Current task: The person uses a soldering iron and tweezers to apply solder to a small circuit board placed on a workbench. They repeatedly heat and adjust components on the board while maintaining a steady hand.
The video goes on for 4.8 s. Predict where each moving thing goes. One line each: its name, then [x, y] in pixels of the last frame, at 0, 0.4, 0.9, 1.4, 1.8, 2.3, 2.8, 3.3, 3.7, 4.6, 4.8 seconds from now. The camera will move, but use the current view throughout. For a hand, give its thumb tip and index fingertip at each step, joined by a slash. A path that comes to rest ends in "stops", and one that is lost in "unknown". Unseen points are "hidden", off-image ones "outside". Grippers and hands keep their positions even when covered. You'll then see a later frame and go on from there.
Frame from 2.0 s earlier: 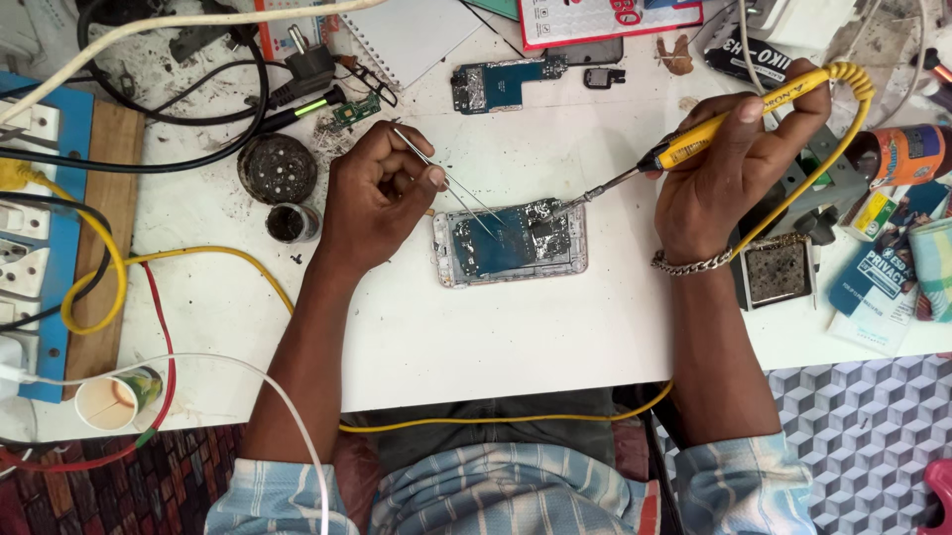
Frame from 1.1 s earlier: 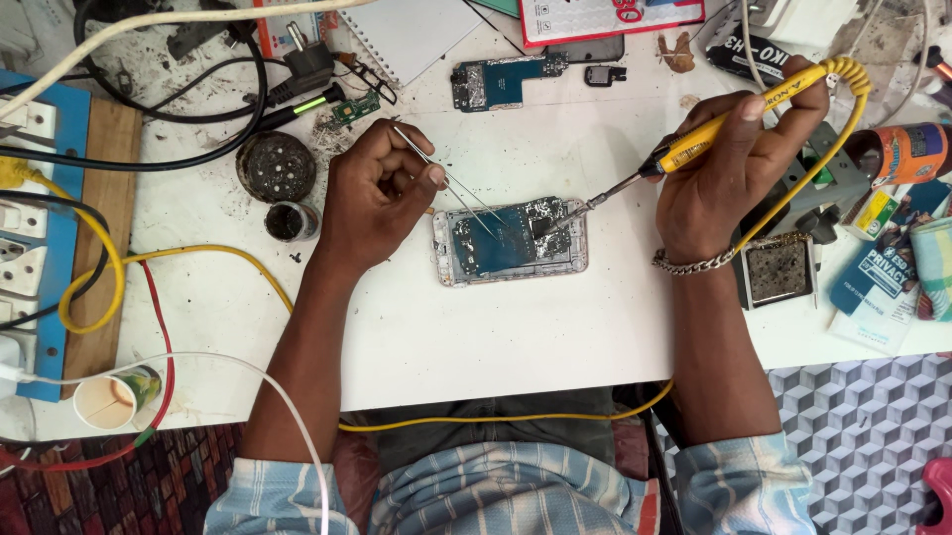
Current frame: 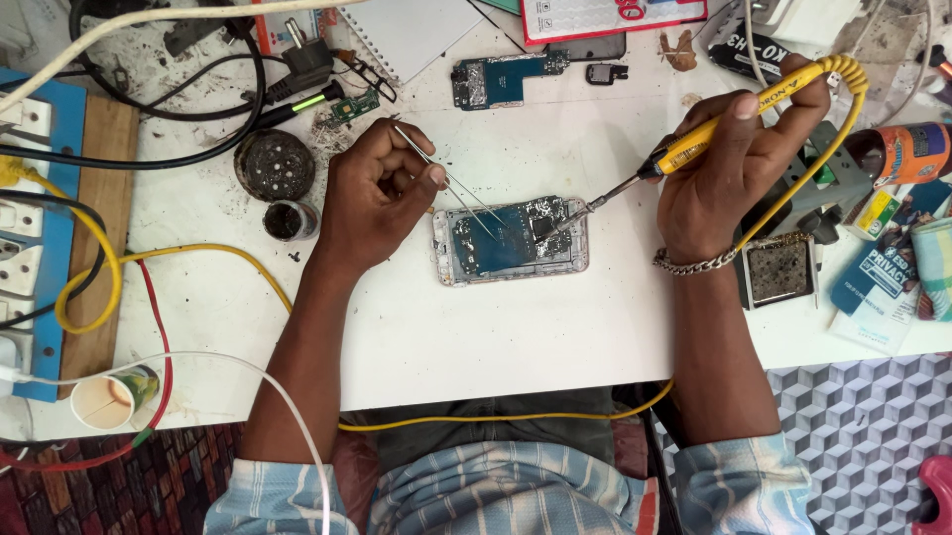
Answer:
metal tweezers: [445, 177] [445, 177] [444, 178] [444, 178] [444, 179] [446, 177] [447, 177] [447, 178] [447, 178] [422, 187] [420, 198]
left hand: [443, 169]/[425, 160] [443, 169]/[425, 160] [443, 169]/[425, 160] [443, 169]/[425, 160] [442, 170]/[425, 161] [443, 169]/[428, 160] [446, 170]/[428, 158] [447, 169]/[429, 159] [445, 171]/[428, 160] [424, 183]/[414, 163] [414, 187]/[411, 157]
right hand: [750, 99]/[779, 69] [752, 100]/[781, 70] [757, 103]/[782, 75] [766, 103]/[793, 74] [772, 100]/[789, 78] [764, 99]/[783, 77] [760, 101]/[784, 71] [760, 102]/[785, 71] [761, 99]/[784, 71] [781, 102]/[806, 73] [788, 103]/[814, 72]

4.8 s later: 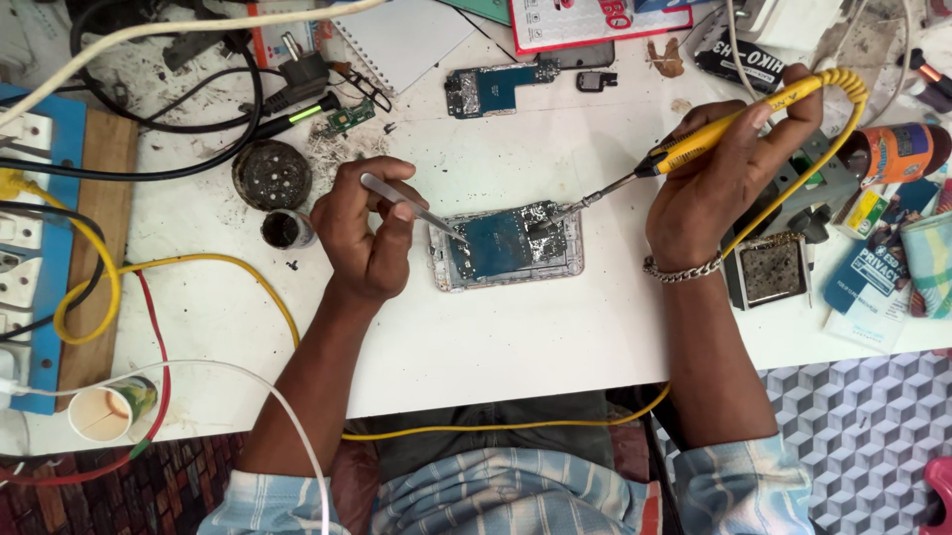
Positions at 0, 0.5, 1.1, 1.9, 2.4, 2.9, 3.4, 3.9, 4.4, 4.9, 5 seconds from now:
metal tweezers: [412, 208] [391, 198] [416, 215] [407, 215] [416, 210] [410, 204] [410, 199] [415, 195] stops
left hand: [406, 197]/[403, 169] [382, 190]/[350, 142] [408, 207]/[386, 162] [392, 202]/[359, 166] [402, 198]/[377, 159] [398, 189]/[370, 144] [402, 185]/[371, 140] [407, 182]/[375, 130] stops
right hand: [766, 108]/[790, 78] [770, 108]/[796, 75] [770, 114]/[796, 76] [758, 109]/[789, 71] [740, 113]/[765, 71] [766, 121]/[793, 70] [758, 122]/[786, 74] [753, 122]/[774, 75] [754, 116]/[767, 71] [757, 117]/[761, 72] [756, 117]/[760, 76]

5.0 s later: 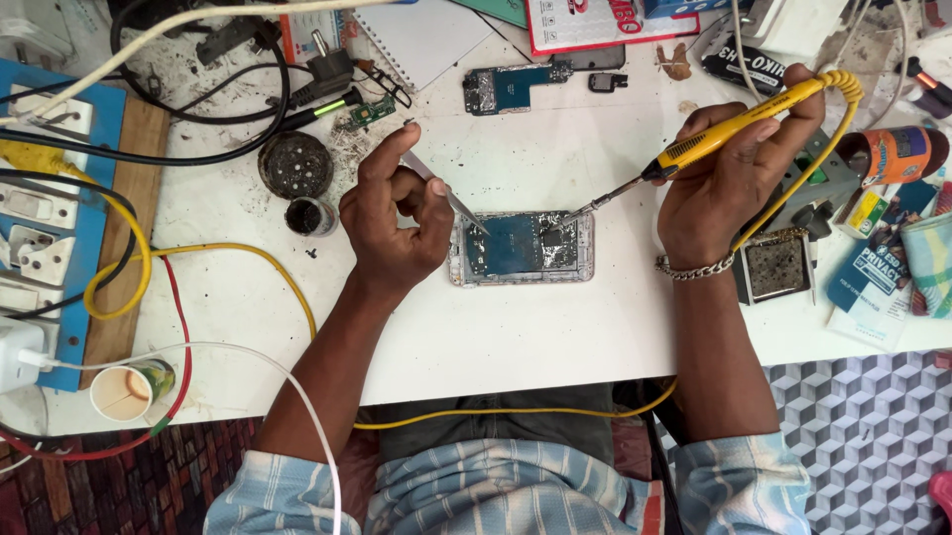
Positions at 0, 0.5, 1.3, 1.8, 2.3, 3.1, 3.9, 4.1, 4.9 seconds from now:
metal tweezers: [445, 193] [446, 195] [449, 195] [450, 194] [457, 204] [486, 207] [488, 211] [479, 199] [483, 179]
left hand: [436, 179]/[407, 126] [440, 181]/[412, 129] [442, 183]/[415, 128] [440, 182]/[414, 126] [449, 179]/[433, 139] [499, 224]/[480, 162] [506, 225]/[500, 161] [501, 213]/[481, 157] [497, 197]/[447, 108]
right hand: [777, 120]/[781, 80] [771, 121]/[775, 83] [768, 123]/[776, 86] [764, 121]/[776, 82] [765, 118]/[772, 82] [757, 114]/[768, 84] stops

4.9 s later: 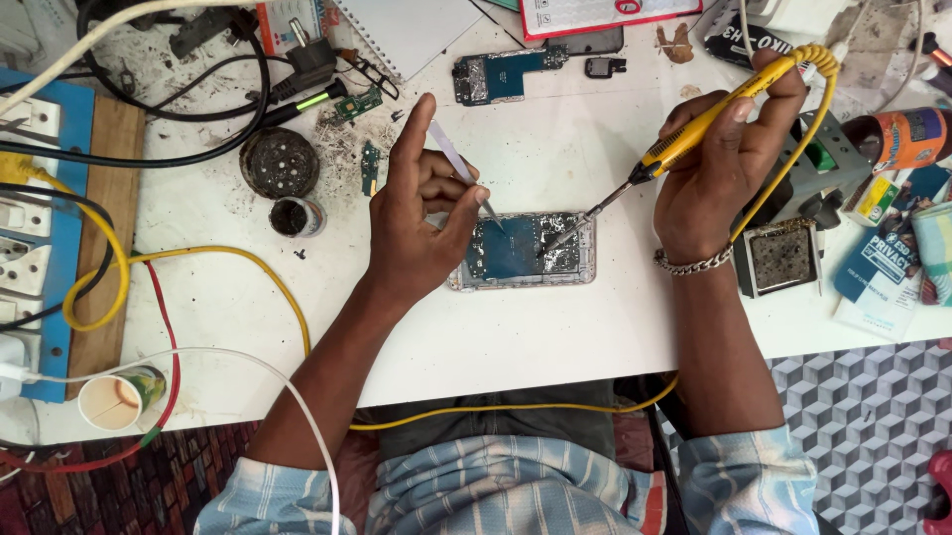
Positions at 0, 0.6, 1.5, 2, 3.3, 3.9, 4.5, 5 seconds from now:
metal tweezers: [464, 174] [461, 180] [447, 176] [445, 179] [468, 193] [464, 196] stops
left hand: [481, 192]/[423, 100] [475, 194]/[400, 85] [468, 194]/[411, 103] [465, 191]/[418, 112] [480, 207]/[470, 180] [482, 209]/[456, 204] stops
right hand: [741, 99]/[754, 65] [747, 97]/[747, 68] [748, 97]/[758, 66] [744, 100]/[754, 70] [741, 99]/[753, 67] [739, 98]/[749, 70] [768, 95]/[776, 66] [761, 98]/[773, 68]

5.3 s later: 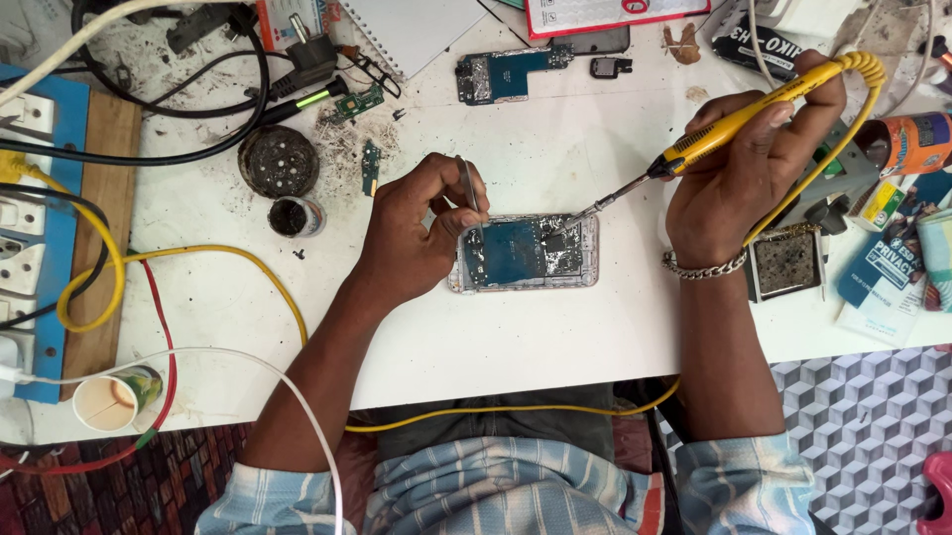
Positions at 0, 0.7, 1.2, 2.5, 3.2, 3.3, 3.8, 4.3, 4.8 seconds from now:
yellow soldering iron: [704, 141] [700, 142] [700, 146] [697, 144] [697, 147] [698, 142] [715, 119] [722, 107] [731, 104]
metal tweezers: [473, 198] [474, 196] [475, 195] [475, 199] [410, 191] [391, 181] [445, 212] [426, 102] [453, 119]
left hand: [490, 208]/[472, 200] [493, 207]/[475, 196] [492, 212]/[476, 200] [494, 210]/[473, 199] [407, 201]/[385, 158] [386, 188]/[367, 131] [397, 199]/[352, 124] [422, 98]/[381, 68] [443, 106]/[434, 54]
right hand: [783, 104]/[790, 70] [779, 103]/[788, 66] [776, 105]/[783, 69] [773, 99]/[777, 68] [769, 105]/[782, 61] [778, 102]/[794, 53] [802, 77]/[808, 43] [812, 68]/[812, 36] [820, 55]/[822, 21]

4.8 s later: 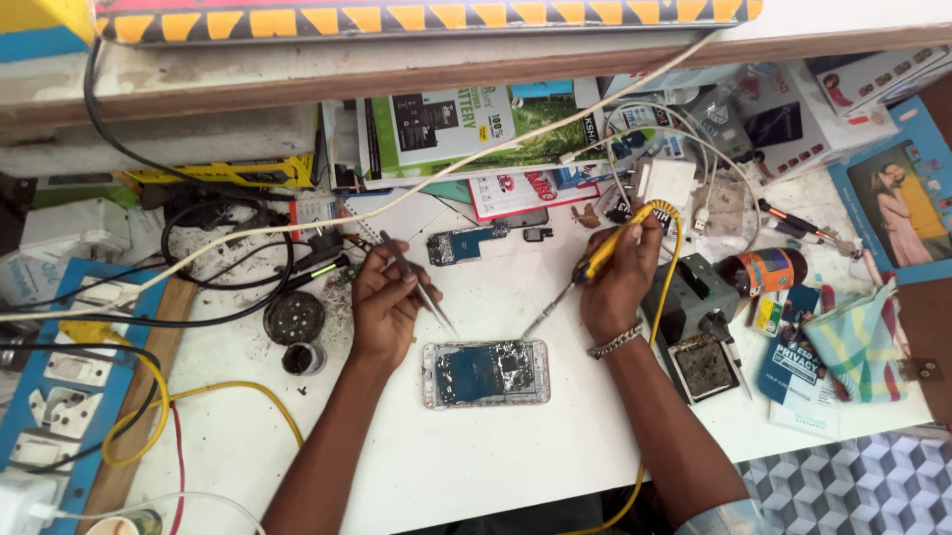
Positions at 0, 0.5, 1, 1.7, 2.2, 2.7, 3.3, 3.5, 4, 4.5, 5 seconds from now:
metal tweezers: [418, 284] [416, 281] [413, 281] [423, 302] [442, 305] stops
left hand: [410, 277]/[404, 248] [410, 273]/[406, 255] [402, 271]/[402, 254] [421, 288]/[428, 274] [451, 302]/[453, 287] [451, 302]/[453, 287] [451, 300]/[451, 285] [449, 305]/[449, 290] [437, 298]/[440, 282] [447, 305]/[449, 290] [446, 301]/[442, 283]

